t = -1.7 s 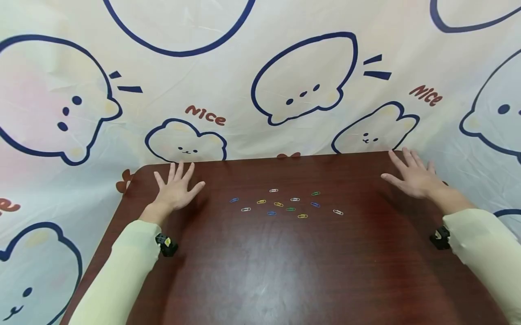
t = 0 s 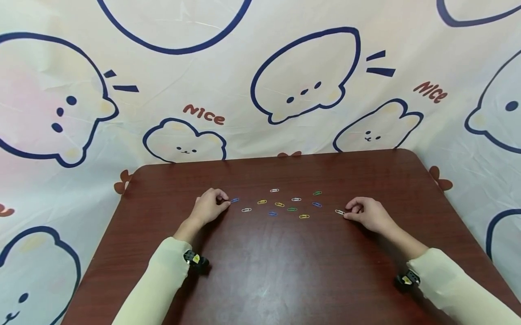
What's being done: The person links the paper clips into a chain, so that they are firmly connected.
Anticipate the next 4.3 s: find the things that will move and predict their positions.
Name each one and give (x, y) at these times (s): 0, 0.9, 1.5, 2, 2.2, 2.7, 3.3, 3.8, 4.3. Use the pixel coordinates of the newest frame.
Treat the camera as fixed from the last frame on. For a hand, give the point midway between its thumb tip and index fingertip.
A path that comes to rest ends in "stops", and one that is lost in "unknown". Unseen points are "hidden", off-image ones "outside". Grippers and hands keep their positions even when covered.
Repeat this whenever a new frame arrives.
blue paper clip: (235, 200) (236, 199) (236, 199) (231, 196) (232, 194) (245, 187) (266, 185) (279, 186) (284, 186)
white paper clip: (339, 212) (338, 212) (338, 213) (336, 210) (335, 206) (331, 193) (314, 186) (295, 183) (286, 184)
left hand: (223, 202) (227, 202) (226, 202) (221, 199) (222, 198) (235, 191) (256, 187) (269, 188) (275, 189)
right hand: (341, 213) (334, 212) (335, 213) (334, 210) (333, 206) (329, 194) (311, 187) (293, 184) (285, 185)

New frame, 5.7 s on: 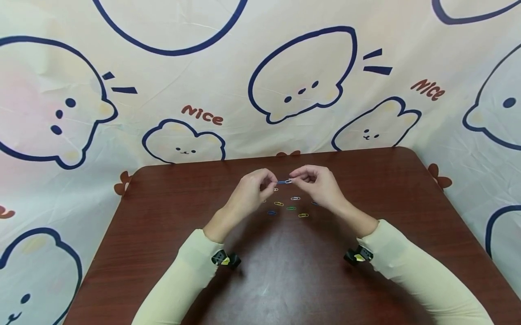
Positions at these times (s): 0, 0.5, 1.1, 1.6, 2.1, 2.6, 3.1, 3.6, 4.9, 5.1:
blue paper clip: (282, 182) (280, 182) (283, 185) (282, 186) (275, 185) (271, 186) (270, 186) (271, 187) stops
white paper clip: (289, 181) (287, 180) (285, 181) (282, 180) (278, 182) (275, 183) (273, 182) (274, 183) stops
green paper clip: (316, 192) (316, 192) (316, 192) (316, 192) (316, 192) (316, 192) (316, 192) (315, 192) (311, 186) (309, 184)
right hand: (287, 179) (285, 180) (284, 181) (281, 181) (291, 179) (310, 181) (316, 189) (313, 191) (310, 186) (308, 184)

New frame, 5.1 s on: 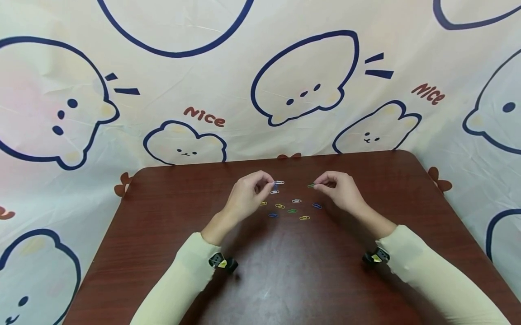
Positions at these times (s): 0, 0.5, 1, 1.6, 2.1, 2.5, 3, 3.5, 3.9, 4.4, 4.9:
blue paper clip: (276, 187) (278, 186) (282, 185) (283, 185) (281, 185) (292, 189) (286, 190) (282, 191) (279, 190) (279, 191) (274, 190)
white paper clip: (279, 182) (281, 181) (286, 181) (286, 182) (285, 180) (290, 183) (286, 184) (282, 185) (279, 185) stops
green paper clip: (311, 186) (302, 182) (291, 180) (289, 180) (292, 178) (291, 178) (287, 179) (286, 180) (283, 181) stops
right hand: (309, 186) (301, 183) (290, 180) (289, 180) (290, 179) (289, 179) (286, 180) (286, 181) (300, 182) (314, 194) (317, 204)

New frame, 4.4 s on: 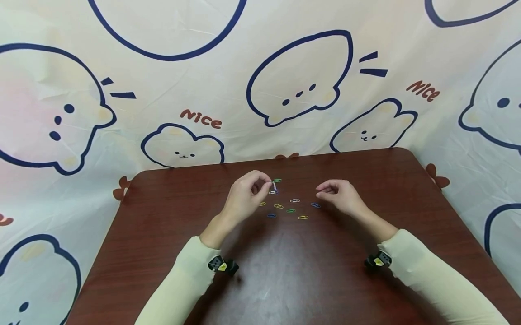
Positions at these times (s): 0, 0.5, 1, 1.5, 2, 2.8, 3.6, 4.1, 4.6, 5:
blue paper clip: (315, 205) (315, 205) (314, 205) (313, 205) (310, 205) (313, 193) (300, 187) (288, 181) stops
right hand: (312, 193) (315, 203) (311, 204) (311, 206) (309, 206) (313, 194) (299, 189) (287, 183) stops

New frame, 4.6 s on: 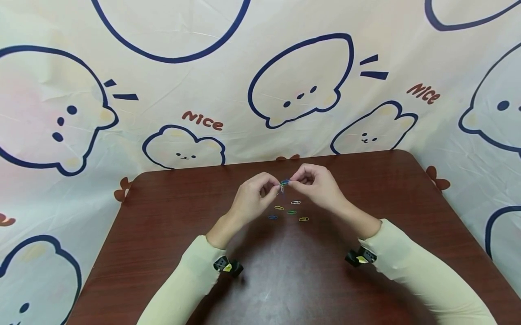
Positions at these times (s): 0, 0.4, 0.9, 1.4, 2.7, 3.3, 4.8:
blue paper clip: (282, 194) (282, 195) (281, 195) (282, 196) (294, 202) (287, 201) (274, 199)
white paper clip: (282, 189) (282, 188) (282, 189) (282, 189) (293, 197) (287, 195) (273, 194)
green paper clip: (285, 183) (285, 184) (286, 184) (285, 185) (291, 189) (288, 190) (272, 189)
right hand: (285, 183) (288, 183) (289, 183) (292, 183) (291, 186) (288, 187) (296, 191)

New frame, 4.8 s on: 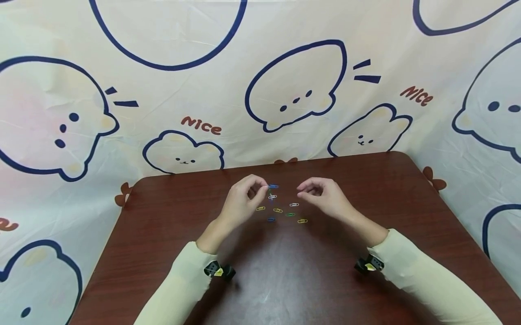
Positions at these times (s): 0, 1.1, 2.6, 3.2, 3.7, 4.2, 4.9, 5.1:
blue paper clip: (271, 200) (256, 202) (262, 201) (266, 200) (270, 201) stops
white paper clip: (270, 196) (255, 196) (261, 195) (265, 195) (269, 196) stops
green paper clip: (269, 190) (255, 190) (260, 189) (264, 189) (269, 191) stops
blue paper clip: (274, 186) (259, 185) (265, 184) (268, 185) (273, 187) stops
yellow paper clip: (302, 221) (302, 221) (295, 218) (294, 194) (281, 187) (276, 187) (280, 186) (280, 186)
left hand: (262, 189) (247, 187) (254, 186) (257, 186) (262, 188) stops
right hand: (293, 193) (301, 220) (293, 218) (293, 195) (281, 189) stops

